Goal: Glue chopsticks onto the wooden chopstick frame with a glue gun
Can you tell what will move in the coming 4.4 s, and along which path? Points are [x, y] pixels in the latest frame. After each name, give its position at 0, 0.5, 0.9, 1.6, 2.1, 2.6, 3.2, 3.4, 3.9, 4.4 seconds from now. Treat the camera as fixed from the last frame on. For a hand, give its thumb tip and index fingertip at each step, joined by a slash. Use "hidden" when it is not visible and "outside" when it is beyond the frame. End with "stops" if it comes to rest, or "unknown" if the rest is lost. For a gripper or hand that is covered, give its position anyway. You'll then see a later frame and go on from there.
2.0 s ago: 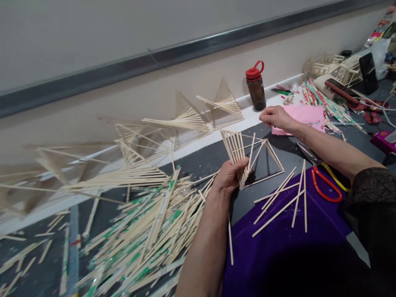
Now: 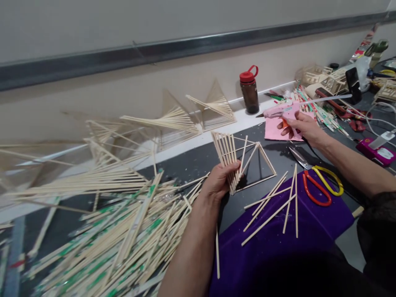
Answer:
pink hot glue gun: [285, 113] [260, 122] [262, 123] [260, 123] [260, 123] [266, 112] [316, 116] [310, 125] [301, 132] [300, 132]
right hand: [283, 122]/[283, 122] [261, 131]/[264, 131] [263, 133]/[266, 135] [261, 134]/[267, 134] [262, 135]/[265, 136] [264, 120]/[268, 125] [311, 116]/[315, 122] [308, 124]/[310, 130] [299, 132]/[306, 136] [249, 135]/[251, 138]

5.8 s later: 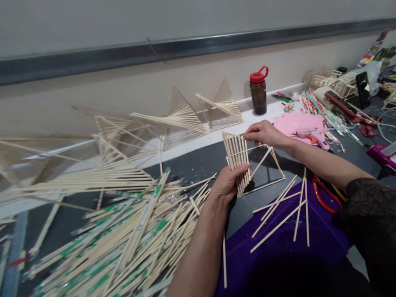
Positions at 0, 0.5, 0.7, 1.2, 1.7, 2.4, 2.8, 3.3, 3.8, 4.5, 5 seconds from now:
right hand: [244, 138]/[244, 140] [243, 138]/[246, 140] [243, 138]/[246, 140] [246, 134]/[245, 138] [243, 138]/[250, 142] [243, 137]/[247, 141] [243, 133]/[252, 140] [243, 137]/[246, 142] [252, 130]/[252, 134] [297, 137]/[298, 139] [296, 145]/[294, 147]

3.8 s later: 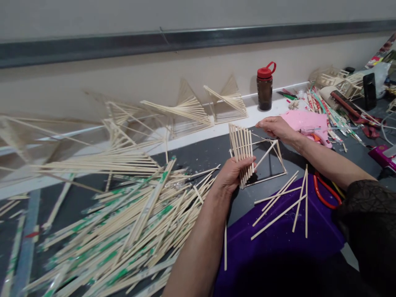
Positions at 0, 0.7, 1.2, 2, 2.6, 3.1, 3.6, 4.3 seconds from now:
left hand: [256, 160]/[254, 160] [255, 160]/[253, 160] [256, 160]/[253, 159] [256, 159]/[255, 158] [256, 159]/[254, 157] [257, 161]/[255, 159] [257, 168]/[256, 161] [257, 168]/[256, 161]
right hand: [256, 125]/[256, 128] [300, 135]/[301, 136] [299, 142]/[297, 144] [263, 132]/[264, 136] [315, 130]/[314, 139] [291, 154]/[292, 159] [280, 172]/[273, 162] [292, 236]/[280, 244]

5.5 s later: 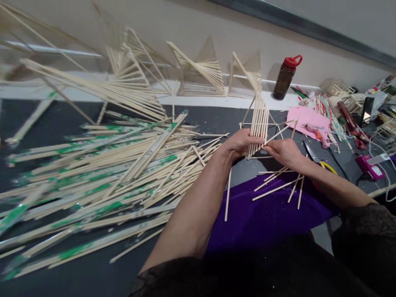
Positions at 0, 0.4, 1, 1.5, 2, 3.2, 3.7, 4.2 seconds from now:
wooden chopstick frame with fanned slats: [265, 130] [268, 131] [270, 133] [280, 129] [278, 129] [259, 128] stops
single bare wooden chopstick: [267, 127] [266, 129] [267, 128] [277, 127] [274, 126] hidden hidden hidden
bunch of bare wooden chopsticks: hidden hidden [201, 163] [201, 163] [205, 158] [195, 171] stops
left hand: [267, 144]/[264, 140] [267, 136]/[262, 136] [264, 129]/[260, 130] [243, 158]/[245, 151] [218, 145]/[218, 143] [220, 225]/[224, 216] [229, 227]/[231, 221] [231, 234]/[234, 226]
right hand: [265, 148]/[267, 152] [278, 150]/[279, 154] [287, 145]/[285, 151] [294, 144]/[293, 151] [290, 144]/[290, 150] [239, 199]/[236, 201] [236, 174]/[239, 175] [220, 170]/[223, 168]

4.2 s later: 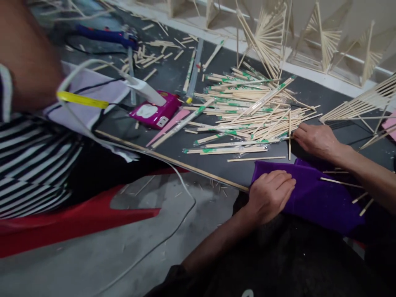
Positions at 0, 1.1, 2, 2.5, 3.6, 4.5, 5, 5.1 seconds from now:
bunch of plastic-wrapped chopsticks: [223, 145] [240, 137] [240, 94] [254, 84] [241, 89] stops
left hand: [293, 186]/[296, 183] [223, 143]/[226, 126] [207, 102]/[219, 89] [228, 88]/[236, 82] [187, 147]/[183, 138] [220, 139]/[219, 135] [240, 159]/[240, 156] [239, 159]/[240, 158]
right hand: [297, 137]/[297, 137] [297, 144]/[297, 146] [296, 145]/[294, 146] [297, 145]/[295, 146] [297, 146]/[294, 147] [296, 143]/[295, 144] [290, 153]/[287, 152] [285, 157]/[284, 158]

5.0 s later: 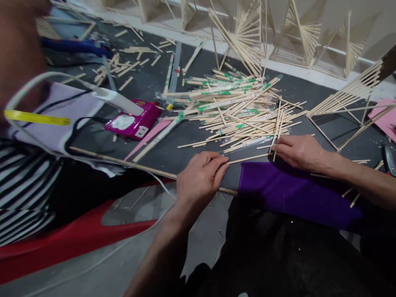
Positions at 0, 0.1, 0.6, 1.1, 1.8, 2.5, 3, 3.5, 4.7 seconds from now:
bunch of bare wooden chopsticks: [263, 132] [263, 132] [263, 142] [269, 152] [269, 151] [274, 152] [273, 151] [269, 148] [273, 150]
left hand: [227, 163]/[228, 160] [226, 163]/[229, 162] [243, 160]/[247, 155] [257, 160]/[261, 153] [258, 161]/[260, 155] [256, 162]/[260, 156] [256, 161]/[260, 156] [254, 159]/[255, 146] [252, 158]/[253, 150]
right hand: [278, 152]/[276, 151] [274, 157]/[274, 158] [266, 144]/[264, 139] [275, 152]/[274, 152] [275, 137]/[277, 140] [296, 133]/[298, 136] [275, 137]/[271, 136] [273, 154]/[269, 141] [271, 136]/[272, 131]

